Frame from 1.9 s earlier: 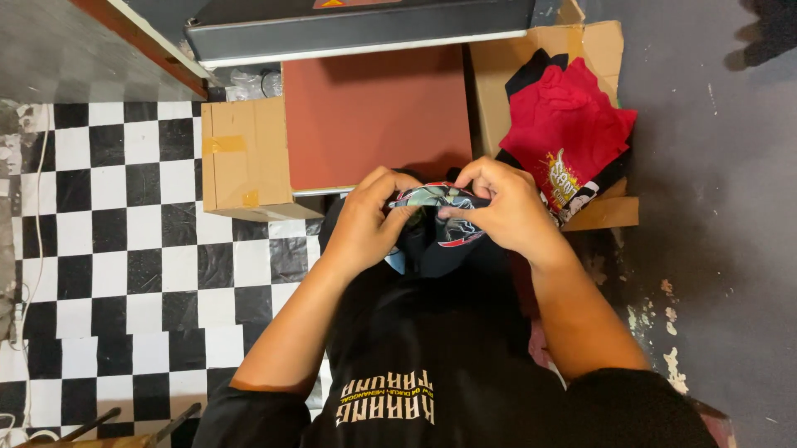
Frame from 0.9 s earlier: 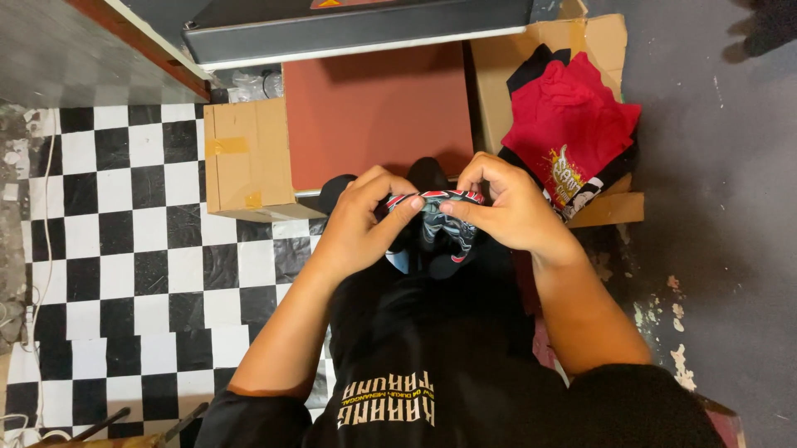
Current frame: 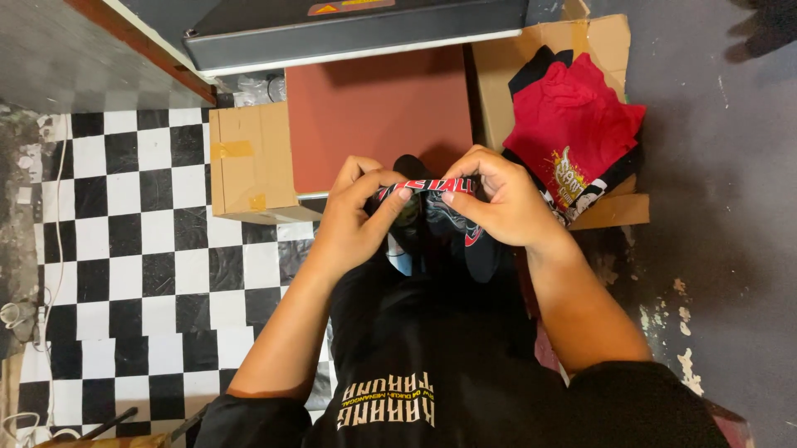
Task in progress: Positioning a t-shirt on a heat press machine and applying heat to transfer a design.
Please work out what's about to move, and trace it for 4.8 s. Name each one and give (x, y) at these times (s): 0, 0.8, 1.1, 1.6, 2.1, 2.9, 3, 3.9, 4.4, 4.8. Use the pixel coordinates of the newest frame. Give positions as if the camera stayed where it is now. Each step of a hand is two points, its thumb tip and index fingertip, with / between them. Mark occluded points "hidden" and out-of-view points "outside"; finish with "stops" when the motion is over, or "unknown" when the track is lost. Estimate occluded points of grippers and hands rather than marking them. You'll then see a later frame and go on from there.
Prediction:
left hand: (408, 193)/(409, 184) (413, 199)/(410, 184) (415, 203)/(415, 187) (424, 206)/(419, 205) (409, 211)/(403, 204) (386, 187)/(392, 192) (386, 187)/(391, 193) (410, 214)/(397, 208) (424, 217)/(407, 205) (407, 207)/(389, 200)
right hand: (442, 201)/(441, 184) (443, 200)/(443, 180) (439, 199)/(441, 188) (440, 202)/(440, 194) (456, 192)/(452, 195) (460, 198)/(458, 172) (464, 196)/(464, 164) (495, 172)/(495, 161) (488, 208)/(477, 185) (445, 204)/(446, 203)

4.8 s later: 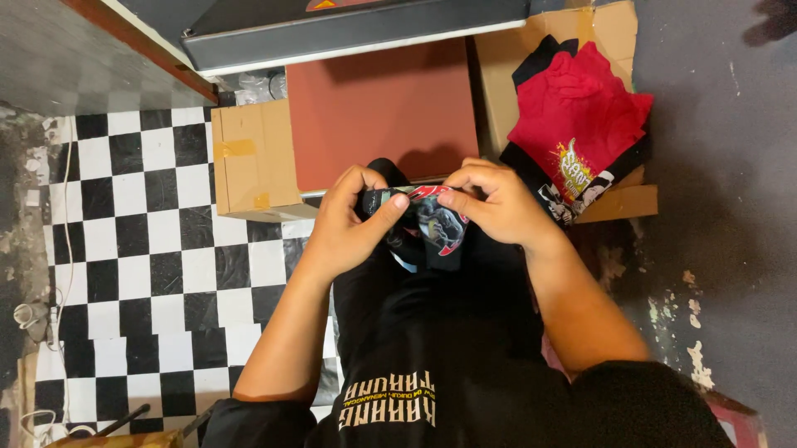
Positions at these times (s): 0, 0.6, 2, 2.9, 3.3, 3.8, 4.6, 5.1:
black Metallica t-shirt: (430, 221) (434, 215) (450, 220) (414, 227) (402, 220) (403, 246) (399, 146) (401, 148)
left hand: (403, 204)/(384, 197) (405, 204)/(396, 186) (422, 197)/(423, 187) (363, 196)/(377, 174) (296, 183)/(283, 181) (258, 246)/(270, 240) (348, 189)/(332, 194) (307, 190)/(307, 196)
right hand: (441, 200)/(442, 199) (443, 203)/(447, 190) (477, 201)/(482, 184) (451, 199)/(447, 189) (501, 192)/(504, 174) (552, 228)/(548, 224) (469, 178)/(491, 171) (498, 165)/(508, 169)

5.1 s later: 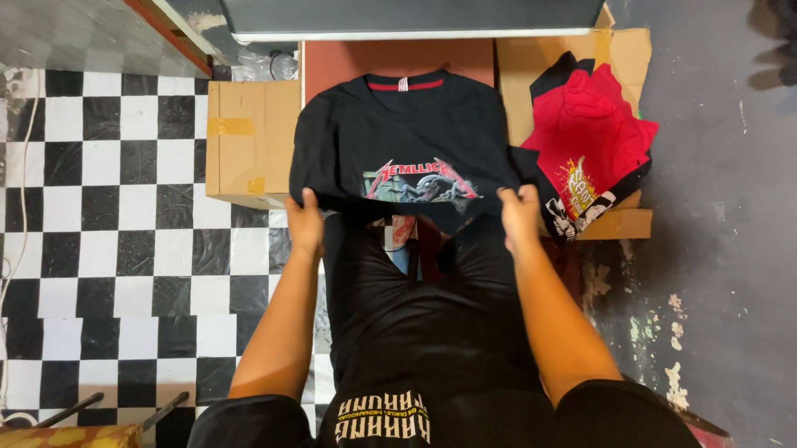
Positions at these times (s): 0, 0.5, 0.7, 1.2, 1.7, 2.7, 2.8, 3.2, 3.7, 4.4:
black Metallica t-shirt: (408, 156) (407, 177) (408, 180) (418, 179) (417, 197) (401, 148) (401, 148) (406, 150) (413, 194) (404, 131)
left hand: (307, 189)/(306, 194) (329, 187)/(311, 194) (334, 184)/(320, 192) (276, 161)/(274, 146) (294, 162)/(238, 115) (311, 174)/(288, 179) (312, 184)/(294, 192) (279, 167)/(276, 161) (270, 167)/(262, 160) (314, 171)/(304, 178)
right hand: (503, 184)/(512, 189) (495, 196)/(494, 194) (499, 191)/(497, 179) (538, 177)/(548, 151) (552, 152)/(565, 105) (516, 146)/(519, 143) (508, 150)/(516, 152) (542, 157)/(551, 146) (580, 146)/(596, 122) (497, 160)/(514, 158)

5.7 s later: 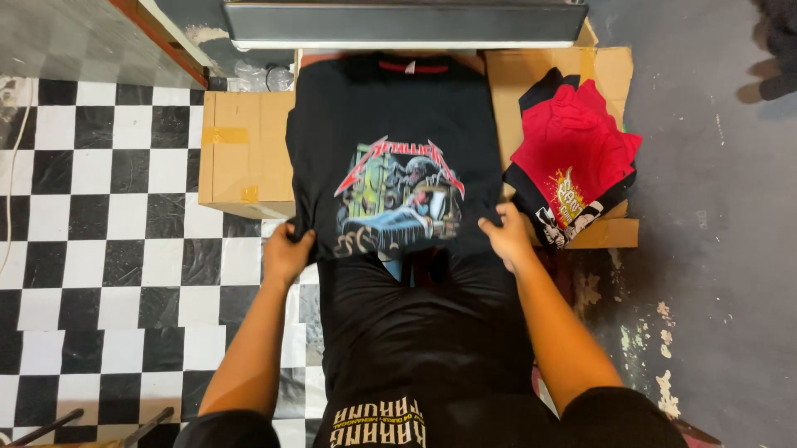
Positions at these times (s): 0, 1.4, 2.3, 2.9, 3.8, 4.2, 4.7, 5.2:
black Metallica t-shirt: (398, 174) (416, 217) (394, 138) (396, 149) (396, 158) (393, 171) (389, 164) (388, 155)
red-brown heat press lower platen: (394, 147) (390, 168) (390, 168) (390, 168) hidden hidden hidden hidden
left hand: (311, 233)/(297, 235) (249, 224)/(239, 210) (312, 177)/(297, 183) (296, 206)/(281, 211) (254, 214)/(254, 211) (297, 259)/(281, 260) (323, 242)/(300, 216) (326, 252)/(295, 209)
right hand: (484, 219)/(500, 208) (569, 206)/(577, 166) (489, 171)/(509, 172) (519, 176)/(523, 181) (548, 193)/(551, 183) (507, 250)/(515, 244) (458, 233)/(479, 211) (457, 246)/(482, 205)

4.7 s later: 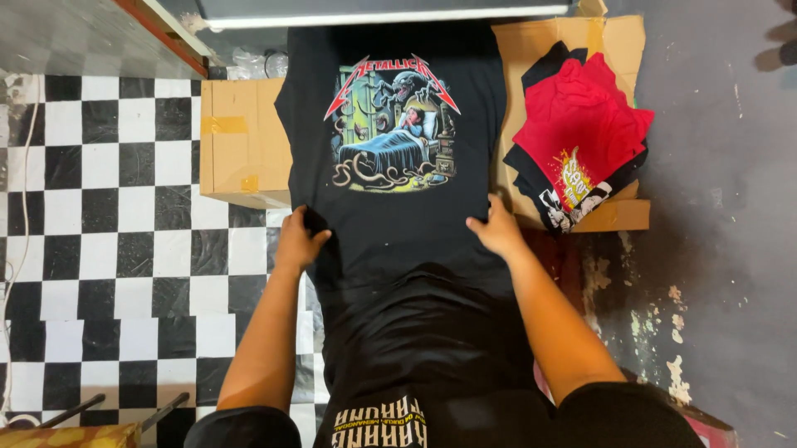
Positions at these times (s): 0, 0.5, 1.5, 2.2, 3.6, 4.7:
black Metallica t-shirt: (394, 152) (389, 133) (388, 87) (393, 75) outside outside
black heat press upper platen with handle: (386, 9) (386, 9) (386, 9) (386, 9) (386, 9) outside
left hand: (329, 235)/(304, 208) (331, 245)/(299, 202) (325, 176)/(295, 138) (346, 187)/(329, 150) (375, 121)/(369, 89) outside
right hand: (466, 221)/(488, 198) (466, 235)/(491, 192) (468, 171)/(492, 133) (464, 174)/(473, 144) (427, 122)/(420, 92) outside

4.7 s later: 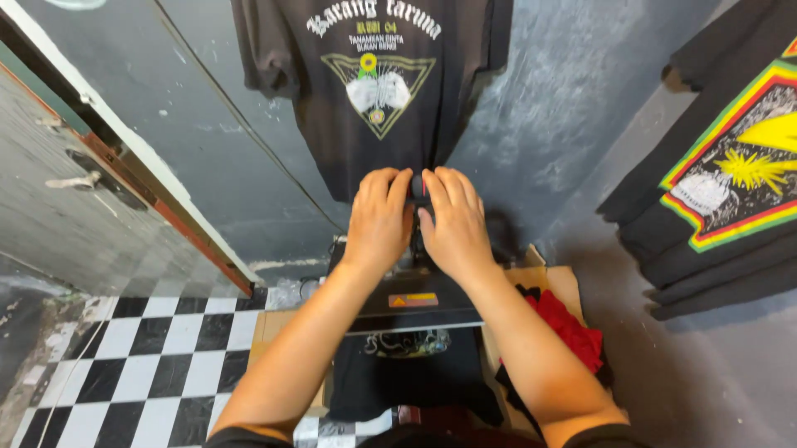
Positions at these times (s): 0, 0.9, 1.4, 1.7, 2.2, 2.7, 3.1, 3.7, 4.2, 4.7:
black heat press upper platen with handle: (411, 286) (407, 335) (402, 349) stops
left hand: (410, 207)/(408, 172) (395, 397)/(394, 398) (391, 416)/(393, 419) (390, 419)/(393, 413) (395, 428)/(393, 412) (393, 429)/(394, 412) (394, 430)/(394, 413) (389, 430)/(394, 413) (393, 429)/(398, 412) (391, 423)/(399, 413)
right hand: (420, 214)/(424, 175) (427, 397)/(430, 399) (410, 419)/(411, 422) (409, 421)/(408, 417) (416, 431)/(410, 414) stops

